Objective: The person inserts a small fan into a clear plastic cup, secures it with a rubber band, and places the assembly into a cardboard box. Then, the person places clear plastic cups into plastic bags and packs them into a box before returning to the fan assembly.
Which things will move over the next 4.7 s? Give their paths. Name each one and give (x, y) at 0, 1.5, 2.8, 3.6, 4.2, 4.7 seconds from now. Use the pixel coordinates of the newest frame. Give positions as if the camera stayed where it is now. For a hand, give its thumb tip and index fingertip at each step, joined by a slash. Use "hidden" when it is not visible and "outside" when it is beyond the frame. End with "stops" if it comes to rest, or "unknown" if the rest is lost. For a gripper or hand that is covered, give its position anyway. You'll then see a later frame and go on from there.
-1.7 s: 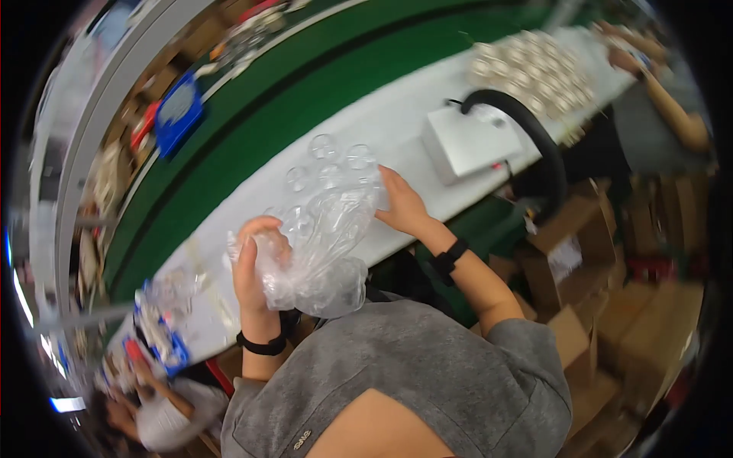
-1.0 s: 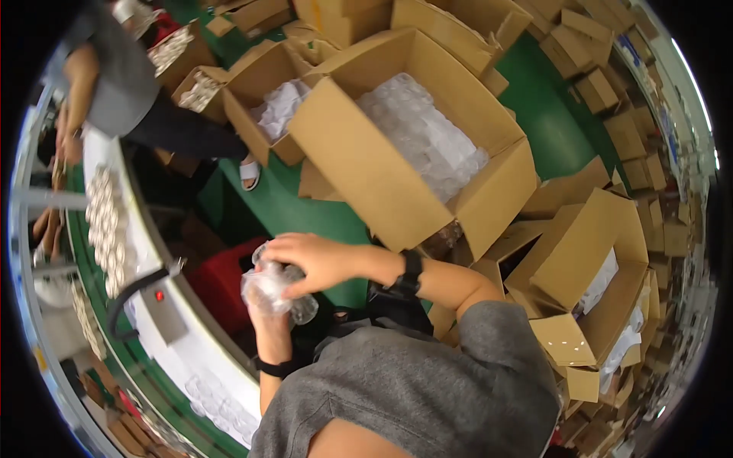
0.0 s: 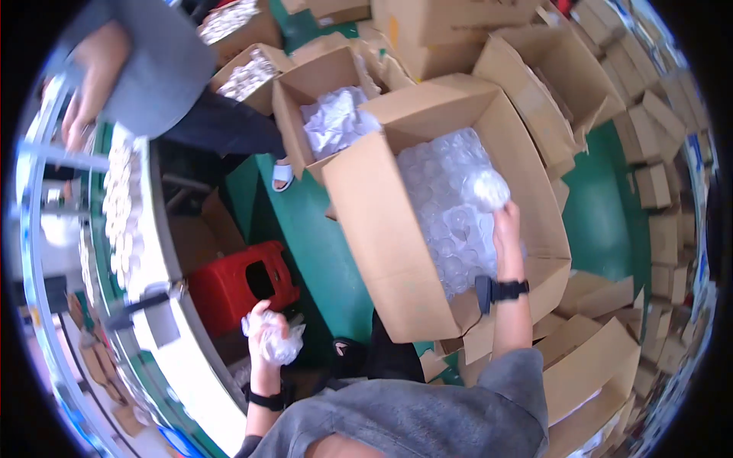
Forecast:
crumpled clear plastic bags: (276, 339) (212, 453) (233, 449) outside outside (350, 451)
clear plastic sleeve for cups: (486, 190) (204, 442) (221, 445) outside outside (359, 451)
clear plastic cup: hidden (234, 414) (209, 433) stops
left hand: (264, 323)/(268, 309) (207, 448)/(211, 450) (229, 447)/(229, 448) outside outside outside
right hand: (485, 203)/(482, 200) (236, 410)/(234, 405) (232, 420)/(232, 418) (252, 430)/(236, 426) (256, 448)/(240, 454) (340, 446)/(338, 445)

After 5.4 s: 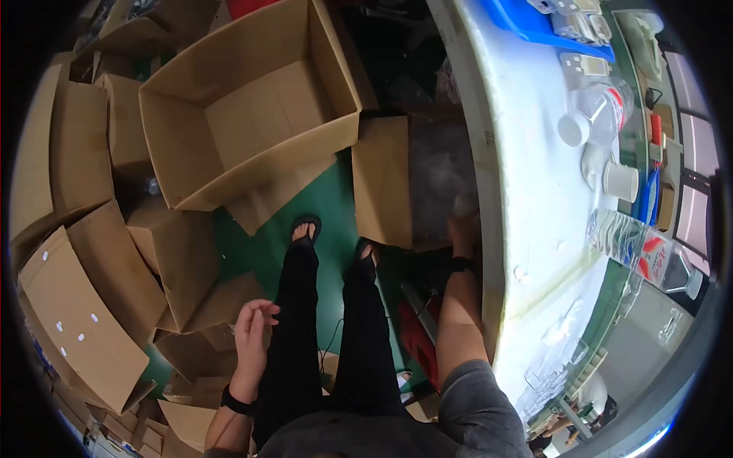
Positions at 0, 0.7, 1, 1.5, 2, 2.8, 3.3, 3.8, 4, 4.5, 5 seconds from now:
small white fan: hidden hidden hidden (519, 421) (519, 421) (518, 420) (536, 429) (567, 449) outside outside (506, 456)
small white fan: hidden hidden hidden (486, 443) (486, 443) (489, 447) (490, 447) outside outside (544, 401) (539, 407)
small white fan: hidden hidden hidden outside outside outside outside outside outside (549, 399) (540, 411)
left hand: (257, 310)/(268, 303) (306, 321)/(314, 316) (487, 399)/(473, 397) (514, 437)/(505, 435) (544, 456)/(537, 453) (510, 422)/(521, 419) (537, 433)/(543, 421) (582, 449)/(575, 446) (575, 450)/(562, 457) (525, 454)/(521, 448) (530, 445)/(523, 444)
right hand: (448, 198)/(477, 194) (395, 357)/(401, 335) outside (479, 457)/outside (489, 435)/(493, 442) (485, 443)/(494, 446) (484, 443)/(494, 445) outside outside (542, 394)/(548, 390) (546, 448)/(556, 441)

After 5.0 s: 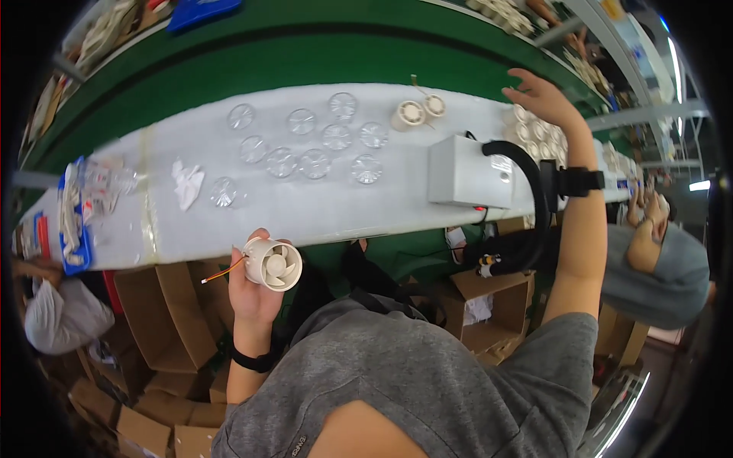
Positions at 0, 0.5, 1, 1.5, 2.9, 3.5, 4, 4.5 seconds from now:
small white fan: (274, 264) (310, 255) (310, 289) (429, 265) (379, 286) (433, 282) (434, 297) (433, 279)
clear plastic cup: (366, 169) (366, 169) (377, 186) (481, 363) (436, 263) (467, 326) (460, 314) (461, 317)
left hand: (231, 246)/(266, 237) (274, 228)/(309, 227) (290, 263)/(311, 267) (424, 249)/(432, 263) (379, 273)/(374, 269) (434, 273)/(433, 265) (438, 296)/(435, 280) (436, 279)/(433, 265)
right hand: (507, 97)/(510, 74) (457, 310)/(451, 270) (383, 194)/(391, 178) (496, 354)/(472, 346) (446, 260)/(435, 257) (484, 328)/(472, 314) (467, 312)/(464, 298) (459, 322)/(462, 301)

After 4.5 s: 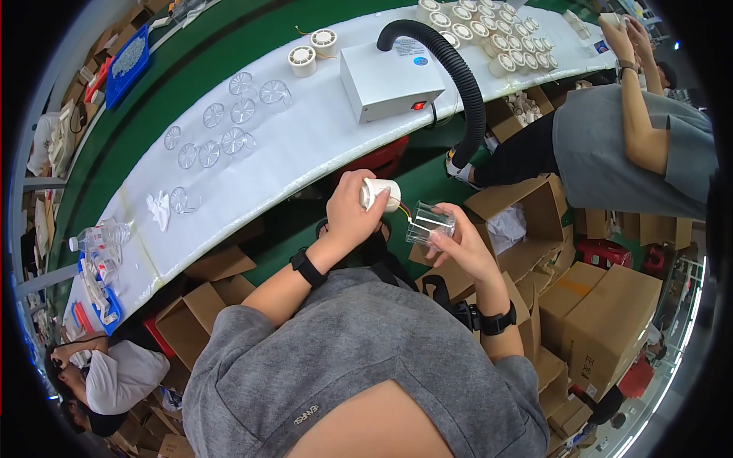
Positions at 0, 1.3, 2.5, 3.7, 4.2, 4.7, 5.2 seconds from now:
small white fan: (381, 195) (421, 235) (316, 113) stops
small white fan: (302, 60) (302, 60) (302, 60) (300, 164) (281, 207) (409, 195) (415, 194)
clear plastic cup: (432, 227) (429, 238) (315, 113) stops
clear plastic cup: (275, 94) (275, 94) (275, 94) (275, 94) (285, 82) (484, 287) (501, 286)
left hand: (385, 193)/(375, 179) (397, 232)/(418, 205) (215, 215)/(224, 201) (256, 148)/(288, 142) (240, 199)/(265, 193) (399, 178)/(417, 190) (423, 176)/(423, 180)
right hand: (430, 233)/(431, 209) (438, 245)/(429, 213) (327, 126)/(324, 94) (306, 144)/(302, 121) (287, 89)/(300, 61) (510, 288)/(474, 269) (527, 285)/(494, 268)

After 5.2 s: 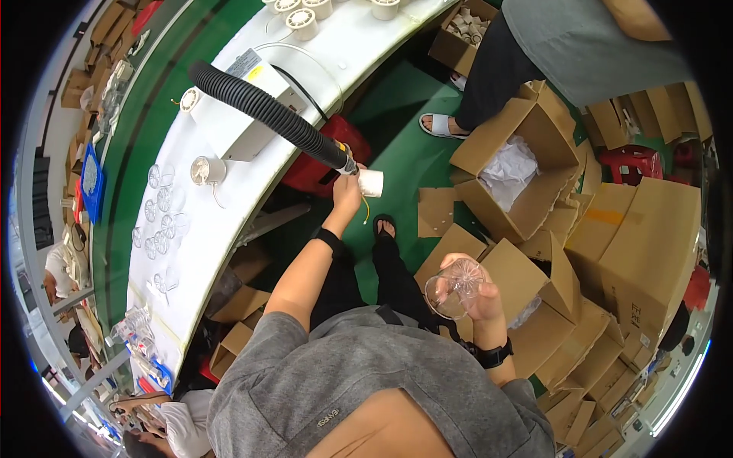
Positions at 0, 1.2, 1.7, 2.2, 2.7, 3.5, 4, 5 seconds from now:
small white fan: (369, 183) (370, 176) (318, 250) (299, 242) (309, 224) (237, 286) (229, 290) (163, 157)
clear plastic cup: (455, 289) (436, 203) (363, 176) (373, 189) (342, 233) (254, 280) (249, 279) (178, 143)
left hand: (355, 168)/(362, 171) (357, 171)/(379, 172) (301, 241)/(316, 240) (281, 239)/(297, 236) (295, 222)/(291, 213) (203, 290)/(221, 262) (187, 308)/(214, 258) (171, 280)/(176, 255)
right hand: (484, 286)/(444, 264) (453, 193)/(429, 193) (371, 165)/(353, 176) (376, 176)/(377, 175) (333, 249)/(336, 215) (246, 304)/(235, 263) (241, 301)/(232, 261) (163, 162)/(167, 126)

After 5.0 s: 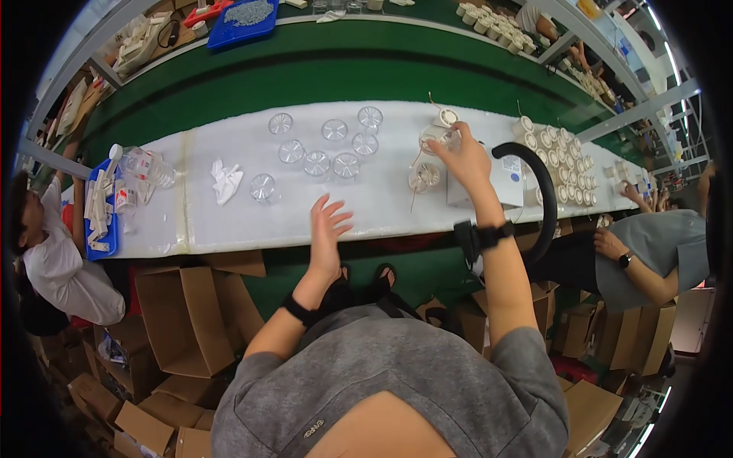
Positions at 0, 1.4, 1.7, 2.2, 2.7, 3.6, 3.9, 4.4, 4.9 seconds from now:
small white fan: (435, 141) hidden (425, 153) stops
small white fan: (447, 119) (426, 116) (434, 91) (438, 281) (451, 282) (463, 300) (471, 306) (457, 293) (452, 284)
clear plastic cup: (370, 118) (485, 291) (489, 293) (506, 332) (524, 359) (499, 342) (478, 337) (464, 319) (480, 322)
left hand: (318, 211)/(330, 195) (440, 134)/(435, 113) (427, 76)/(437, 81) (432, 265)/(446, 281) (449, 267)/(454, 279) (462, 295)/(461, 283) (467, 313)/(470, 283) (460, 274)/(458, 282) (456, 268)/(455, 272)
right hand: (431, 143)/(454, 129) (503, 285)/(473, 275) (506, 286)/(472, 275) (527, 327)/(505, 313) (538, 354)/(526, 342) (511, 330)/(492, 326) (484, 316)/(462, 317) (459, 304)/(462, 286) (492, 305)/(480, 303)

